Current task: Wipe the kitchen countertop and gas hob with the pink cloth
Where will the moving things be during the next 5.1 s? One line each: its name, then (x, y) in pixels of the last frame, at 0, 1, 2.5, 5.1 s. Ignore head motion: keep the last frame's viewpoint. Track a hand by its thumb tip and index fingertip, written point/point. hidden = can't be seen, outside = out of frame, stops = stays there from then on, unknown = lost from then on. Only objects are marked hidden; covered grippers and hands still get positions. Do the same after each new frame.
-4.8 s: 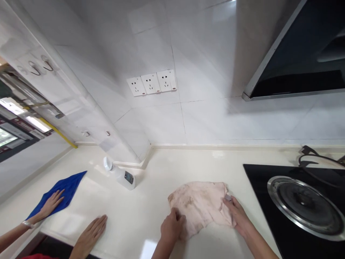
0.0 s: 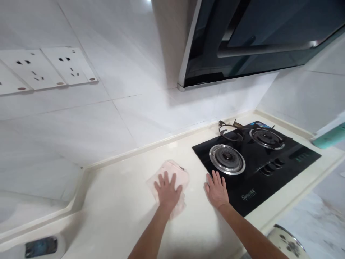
pink cloth: (169, 186) (191, 158) (196, 171) (150, 212)
left hand: (179, 185)/(174, 174) (197, 152)/(191, 147) (206, 183)/(201, 174) (153, 213)/(142, 206)
right hand: (207, 183)/(207, 174) (218, 188)/(212, 178) (229, 194)/(225, 185) (230, 196)/(228, 186)

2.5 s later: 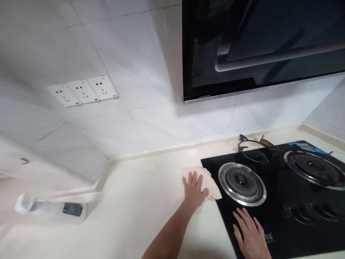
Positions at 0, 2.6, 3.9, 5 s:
pink cloth: (198, 186) (147, 212) (125, 257) outside
left hand: (207, 203)/(203, 191) (149, 213)/(142, 204) outside/(122, 245) outside/(156, 249)

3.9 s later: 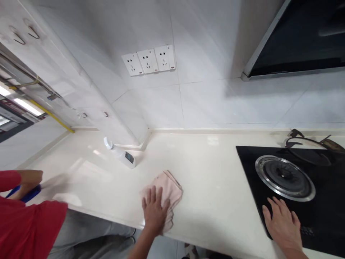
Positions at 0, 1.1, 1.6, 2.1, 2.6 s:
pink cloth: (163, 196) (191, 210) (133, 207) (194, 215) hidden
left hand: (165, 200)/(161, 188) (190, 218)/(188, 199) (136, 207)/(129, 200) (200, 234)/(196, 211) (157, 206)/(157, 197)

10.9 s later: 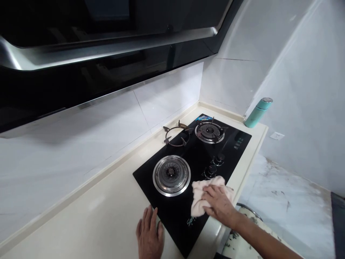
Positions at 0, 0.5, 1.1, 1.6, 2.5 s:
pink cloth: (210, 196) (230, 172) (232, 169) (220, 166) (197, 160)
right hand: (205, 208)/(202, 200) (219, 166)/(226, 165) (216, 159)/(226, 157) unknown

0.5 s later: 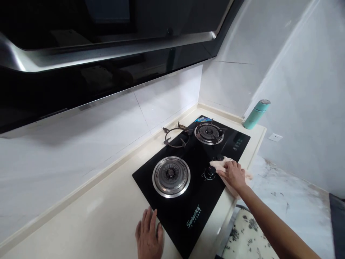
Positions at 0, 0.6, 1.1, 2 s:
pink cloth: (230, 173) (232, 170) (219, 167) (197, 162)
right hand: (219, 167)/(225, 166) (216, 160)/(225, 158) unknown

